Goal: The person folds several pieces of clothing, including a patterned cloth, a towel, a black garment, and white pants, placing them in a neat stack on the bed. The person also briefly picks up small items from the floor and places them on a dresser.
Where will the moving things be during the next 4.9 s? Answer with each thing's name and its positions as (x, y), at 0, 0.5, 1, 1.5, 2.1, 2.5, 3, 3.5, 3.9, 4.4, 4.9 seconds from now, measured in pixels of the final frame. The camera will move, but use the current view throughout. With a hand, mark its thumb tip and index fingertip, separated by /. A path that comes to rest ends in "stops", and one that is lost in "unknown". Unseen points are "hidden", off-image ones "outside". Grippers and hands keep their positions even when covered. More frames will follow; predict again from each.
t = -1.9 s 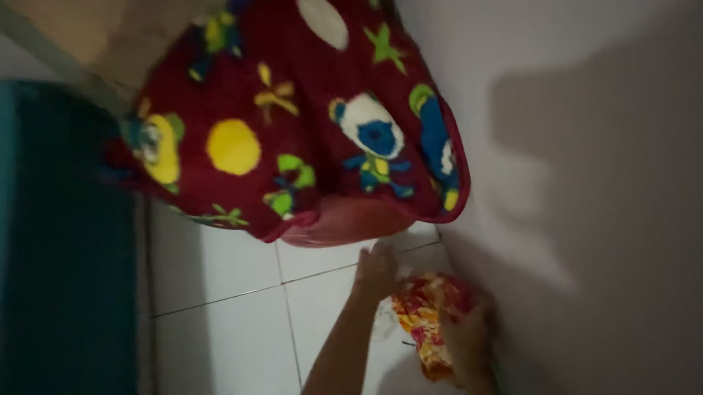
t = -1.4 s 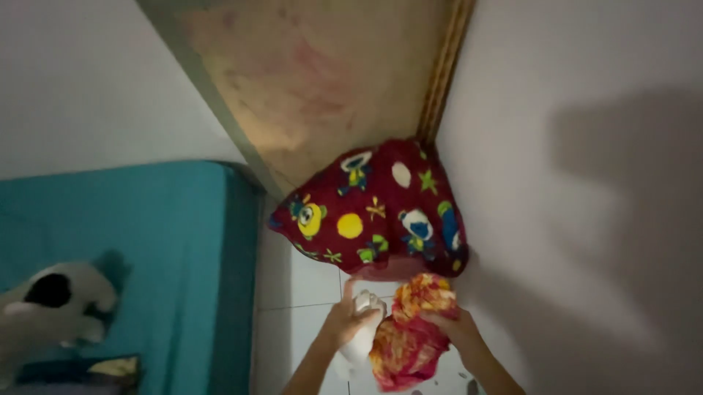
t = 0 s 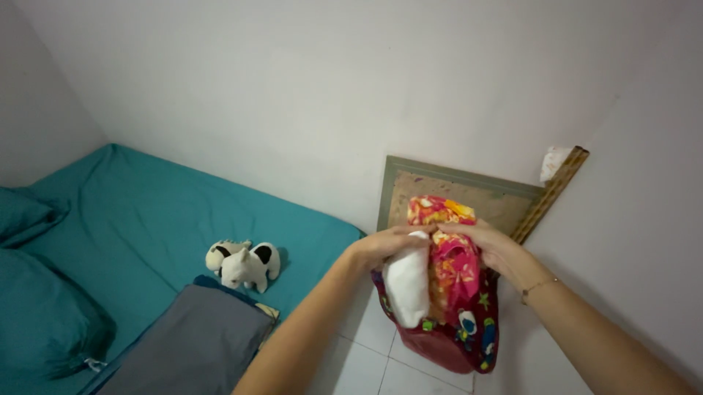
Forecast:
orange and pink floral cloth: (451, 255) (408, 243) (423, 274) (414, 285) (380, 241) (334, 250) outside outside outside outside outside
white garment: (408, 280) (429, 313) (418, 332) hidden hidden hidden outside outside outside outside outside
left hand: (428, 239)/(436, 231) (379, 207)/(423, 227) (416, 249)/(429, 254) (410, 245)/(427, 251) (370, 217)/(382, 216) (318, 233)/(336, 224) outside/(120, 394) outside outside outside outside
right hand: (442, 225)/(438, 222) (429, 277)/(407, 242) (449, 240)/(447, 209) (425, 245)/(423, 223) (441, 276)/(444, 276) (411, 259)/(420, 264) outside/(191, 364) outside outside outside outside

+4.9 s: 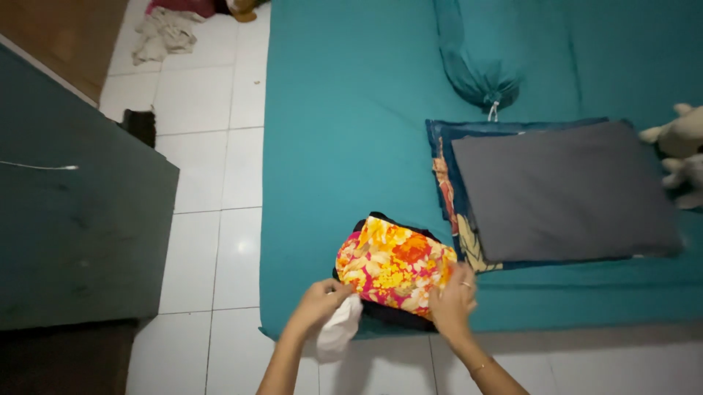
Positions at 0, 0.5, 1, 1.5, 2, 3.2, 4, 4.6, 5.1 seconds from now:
orange and pink floral cloth: (395, 267) (381, 253) (381, 253) (381, 253) (381, 253) (381, 253) hidden hidden hidden
white garment: (339, 327) (438, 380) (477, 384) (435, 289) (427, 254) outside hidden hidden hidden
left hand: (351, 286)/(349, 295) (403, 359)/(405, 292) (404, 362)/(419, 318) (397, 312)/(400, 281) (388, 271)/(386, 239) outside unknown
right hand: (439, 290)/(464, 266) (455, 364)/(432, 315) (542, 352)/(499, 281) (485, 279)/(452, 275) (449, 278)/(454, 267) outside unknown

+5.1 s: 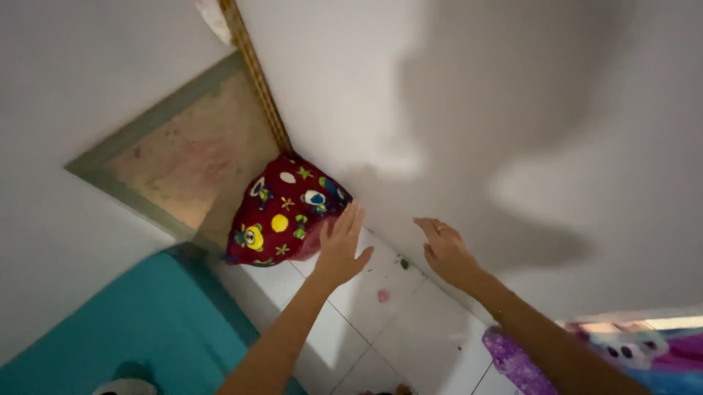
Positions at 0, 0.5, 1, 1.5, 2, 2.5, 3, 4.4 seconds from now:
small pink item: (383, 295) (383, 295) hidden hidden hidden (427, 279) (634, 387) hidden
light green pen: hidden (417, 258) (417, 258) (423, 265) (426, 277) (451, 289) outside hidden
left hand: (371, 250)/(361, 208) (392, 275)/(392, 250) (421, 316)/(422, 302) (423, 312)/(420, 300) (425, 303)/(429, 300) (440, 280)/(441, 284) outside unknown
right hand: (426, 244)/(415, 218) (425, 274)/(422, 259) (449, 298)/(449, 288) (450, 291)/(458, 277) (443, 316)/(443, 319) (459, 327)/(458, 330) outside unknown

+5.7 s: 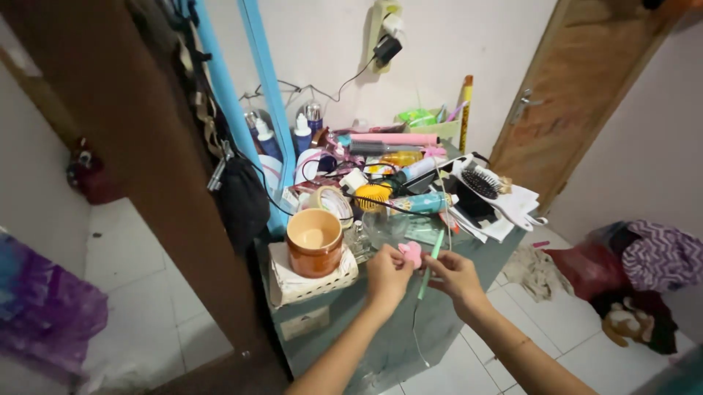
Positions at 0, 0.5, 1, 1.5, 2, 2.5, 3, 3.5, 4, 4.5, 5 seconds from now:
small pink item: (410, 253) (411, 242) (416, 262) (422, 290) (432, 333) hidden hidden hidden hidden hidden hidden
light green pen: (431, 263) (431, 237) (398, 198) (296, 262) (277, 297) (361, 326) hidden hidden hidden hidden hidden
left hand: (411, 260)/(400, 257) (418, 261)/(418, 254) (387, 271)/(388, 266) (327, 301)/(294, 302) (288, 342)/(265, 333) outside outside outside outside outside outside
right hand: (427, 260)/(422, 263) (428, 251)/(430, 250) (392, 206)/(397, 203) (312, 275)/(314, 259) (301, 304)/(300, 287) outside outside outside outside outside outside

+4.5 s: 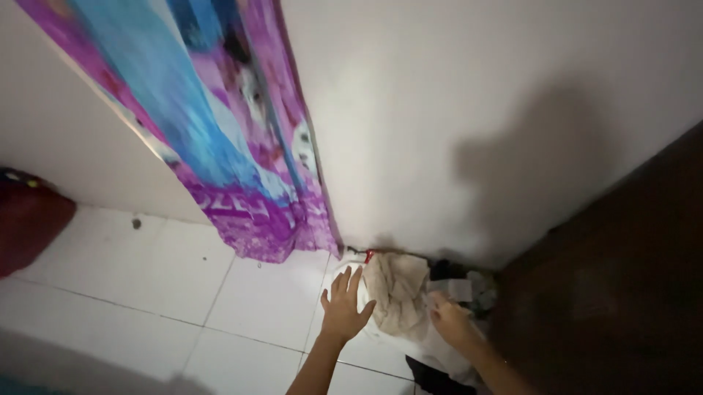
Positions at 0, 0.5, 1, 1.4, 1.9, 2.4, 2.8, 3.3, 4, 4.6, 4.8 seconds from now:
cream towel: (397, 292) (397, 292) (387, 262) (362, 277) outside hidden hidden hidden outside outside outside
left hand: (374, 306)/(359, 268) (391, 313)/(384, 279) (379, 291)/(378, 270) (339, 233)/(327, 218) (311, 266)/(315, 229) (216, 219)/(232, 195) outside (12, 68)/(93, 16) outside outside outside
right hand: (433, 311)/(431, 293) (407, 296)/(403, 286) (404, 280)/(411, 266) (383, 237)/(378, 222) (318, 249)/(261, 233) (293, 190)/(280, 152) (373, 228)/(354, 195) (372, 227)/(285, 237) (244, 136)/(239, 147) (242, 143)/(237, 142) (252, 150)/(254, 155)

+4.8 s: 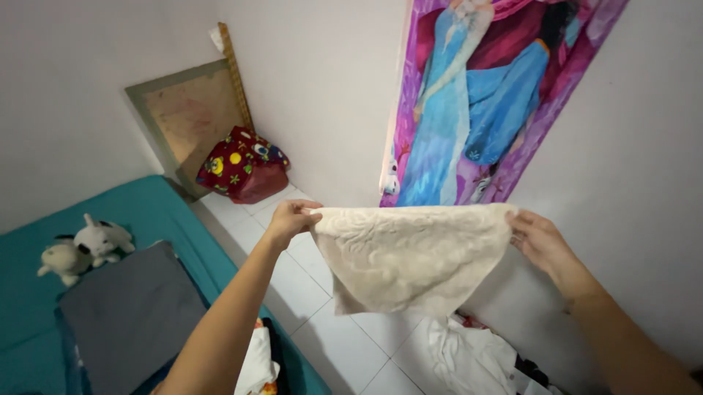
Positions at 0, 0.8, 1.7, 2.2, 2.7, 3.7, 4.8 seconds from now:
cream towel: (409, 256) (391, 265) (393, 300) (346, 328) (297, 365) outside outside
left hand: (320, 215)/(322, 207) (293, 245)/(295, 238) (316, 315)/(316, 315) (260, 370)/(266, 363) outside outside outside
right hand: (506, 217)/(502, 220) (489, 216)/(482, 209) (449, 248)/(431, 218) (405, 268)/(391, 246) (365, 301)/(348, 282) outside outside

